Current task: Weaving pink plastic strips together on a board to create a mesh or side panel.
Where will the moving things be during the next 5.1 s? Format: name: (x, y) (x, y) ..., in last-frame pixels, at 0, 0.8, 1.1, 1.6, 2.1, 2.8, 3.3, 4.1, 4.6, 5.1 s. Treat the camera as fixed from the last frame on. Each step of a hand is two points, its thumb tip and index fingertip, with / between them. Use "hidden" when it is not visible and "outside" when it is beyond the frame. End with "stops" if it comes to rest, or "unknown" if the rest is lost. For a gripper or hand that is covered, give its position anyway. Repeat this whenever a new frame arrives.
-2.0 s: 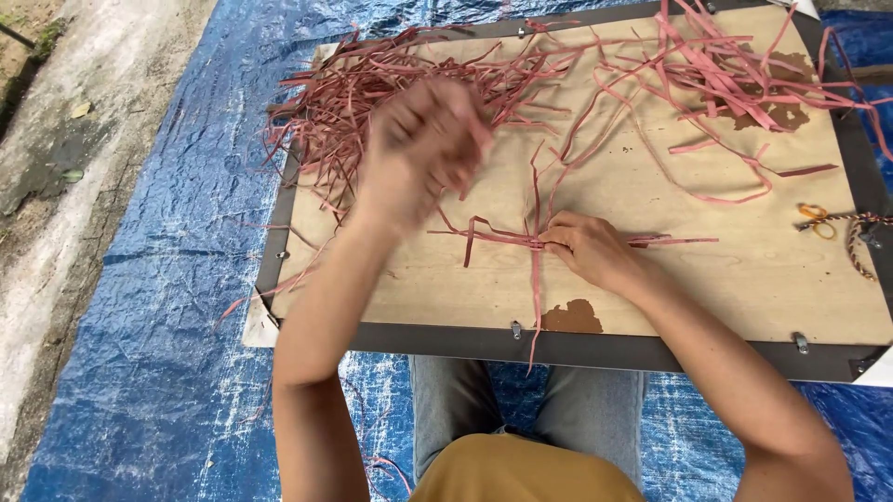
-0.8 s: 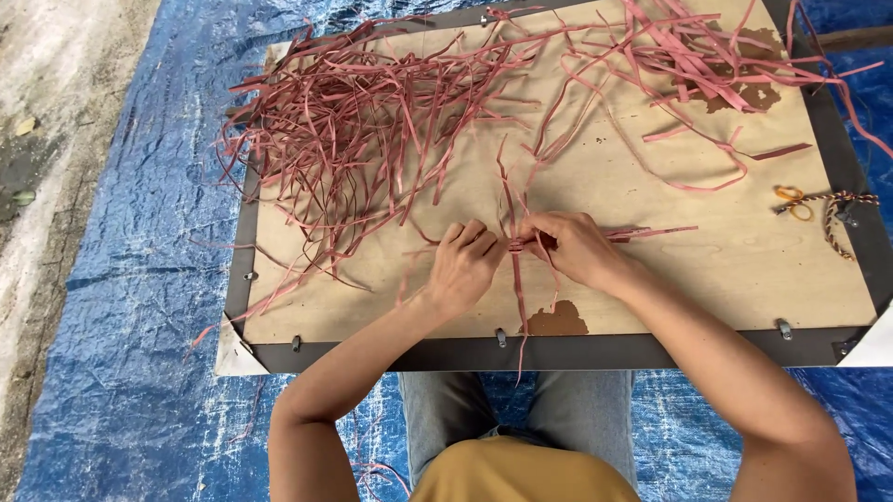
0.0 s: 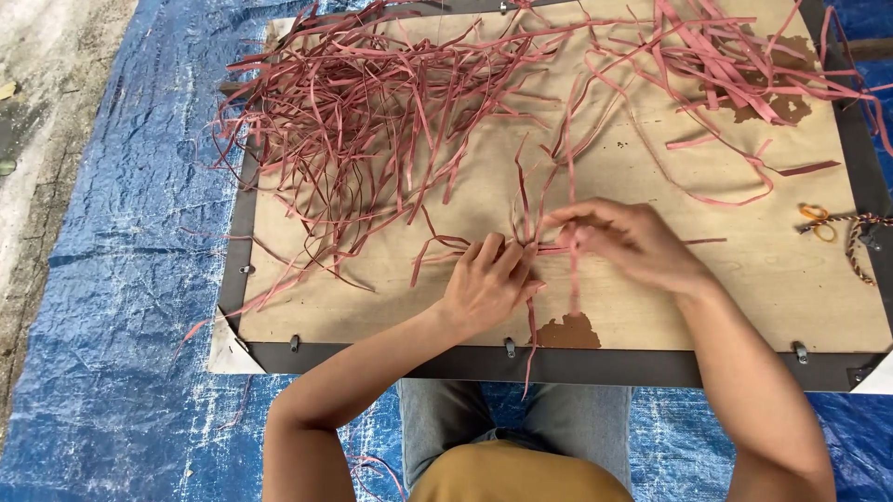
short pink plastic strip: (573, 234) (585, 226) (585, 202) (579, 203) (575, 216) (537, 208) (528, 214) (522, 209) (524, 217) (537, 226)
left hand: (543, 280)/(529, 251) (530, 247)/(537, 249) (521, 253)/(540, 248) (521, 249)/(541, 243) (543, 274)/(541, 243) stops
right hand: (588, 225)/(559, 214) (583, 211)/(581, 196) (583, 211)/(592, 177) (584, 209)/(581, 181) (571, 209)/(559, 188) (541, 214)/(519, 185) (534, 206)/(502, 171) (532, 226)/(521, 211) (534, 223)/(524, 205) (541, 227)/(522, 227)

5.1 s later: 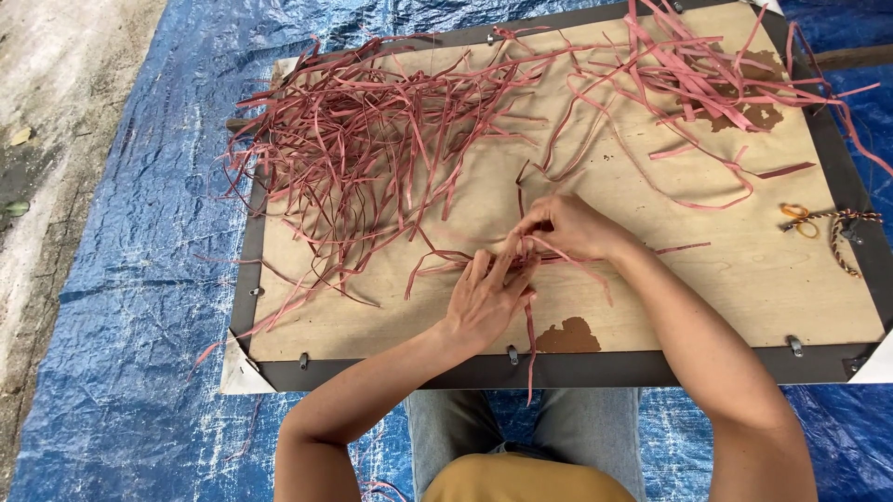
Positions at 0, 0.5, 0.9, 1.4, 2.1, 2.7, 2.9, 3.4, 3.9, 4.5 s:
short pink plastic strip: (529, 238) (546, 251) (549, 255) (547, 258) (547, 258) (549, 260) hidden hidden hidden hidden
left hand: (532, 289)/(535, 258) (533, 290)/(536, 258) (532, 288)/(535, 257) (532, 287)/(535, 258) (533, 288)/(534, 258) (532, 290)/(535, 260) (531, 292)/(533, 265) (533, 294)/(515, 266) (529, 289)/(515, 263) (512, 270)/(510, 264)
right hand: (533, 239)/(515, 241) (563, 262)/(567, 253) (545, 210)/(548, 212) (547, 214)/(566, 220) (561, 222)/(554, 230) (547, 248)/(543, 256) (544, 248)/(537, 255) (528, 253)/(532, 258) (538, 266)/(536, 264) (535, 267)/(532, 262)

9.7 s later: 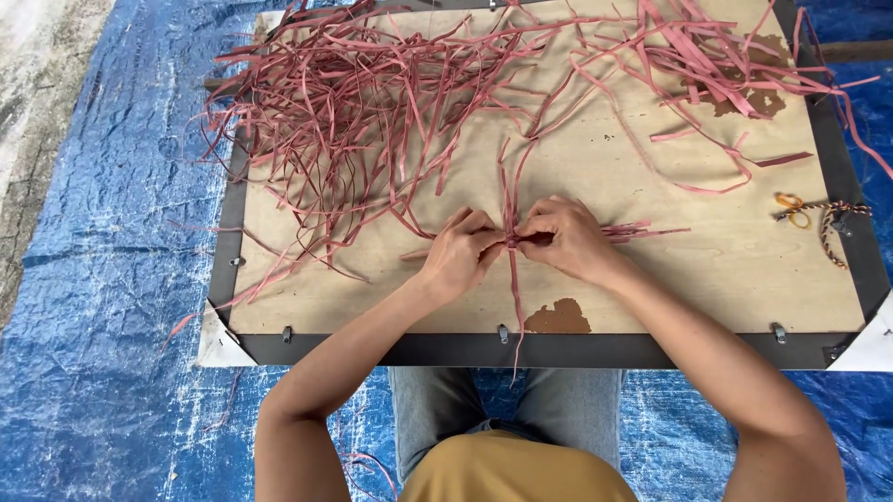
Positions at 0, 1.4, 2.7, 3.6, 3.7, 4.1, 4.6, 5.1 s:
long pink plastic strip: hidden hidden (554, 101) (556, 31) (541, 73) (512, 189) stops
left hand: (502, 240)/(505, 236) (522, 262)/(512, 236) (522, 267)/(511, 240) (532, 275)/(515, 231) stops
right hand: (518, 240)/(519, 238) (522, 241)/(518, 233) (563, 104)/(553, 109) (570, 44)/(553, 48) (565, 102)/(542, 113) (520, 185)/(520, 202) (507, 179)/(508, 190) (506, 188)/(512, 202)

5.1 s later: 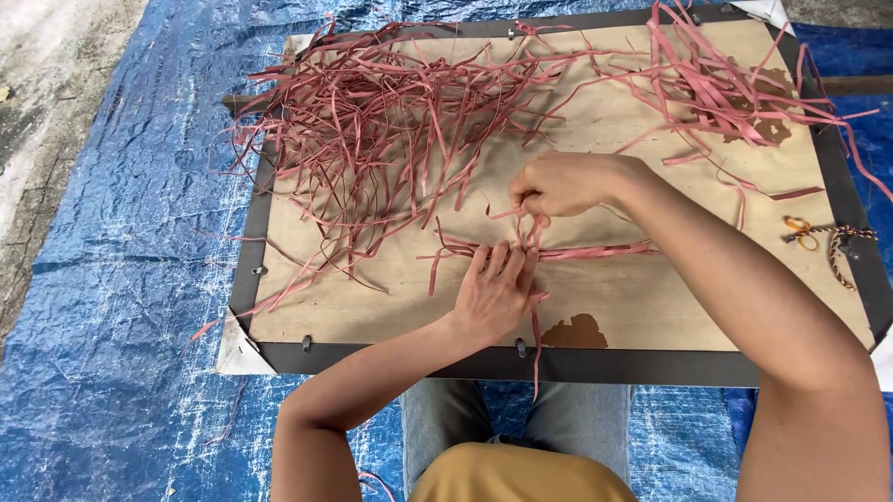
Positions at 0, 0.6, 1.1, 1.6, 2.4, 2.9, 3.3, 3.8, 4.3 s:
long pink plastic strip: (527, 208) (542, 223) (531, 223) (534, 232) (561, 231) (556, 227) (552, 230) (563, 236) (595, 228)
right hand: (527, 207)/(532, 220) (547, 219)/(539, 226) (531, 216)/(531, 221) (512, 223)/(519, 211) (590, 150)/(583, 160) (549, 131)/(553, 147) (573, 203)/(588, 208) (571, 229)/(564, 235) (646, 228)/(652, 231)

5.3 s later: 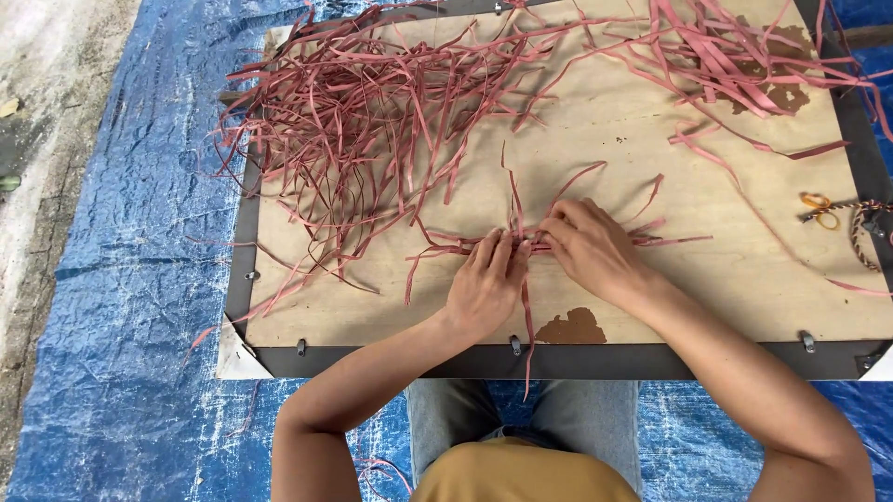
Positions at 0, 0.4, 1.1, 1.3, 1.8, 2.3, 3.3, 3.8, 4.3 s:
left hand: (522, 262)/(524, 245) (507, 247)/(505, 257) (503, 246)/(501, 259) (508, 254)/(502, 260) (510, 256)/(505, 245) (513, 252)/(502, 249) (513, 253)/(510, 243) (509, 251)/(517, 238) (509, 256)/(517, 238)
right hand: (548, 237)/(545, 230) (544, 238)/(533, 239) (534, 253)/(537, 236) (533, 252)/(533, 235) (529, 253)/(522, 236) (525, 253)/(525, 245) (524, 257)/(527, 252) (526, 257)/(530, 253) (546, 253)/(546, 243)

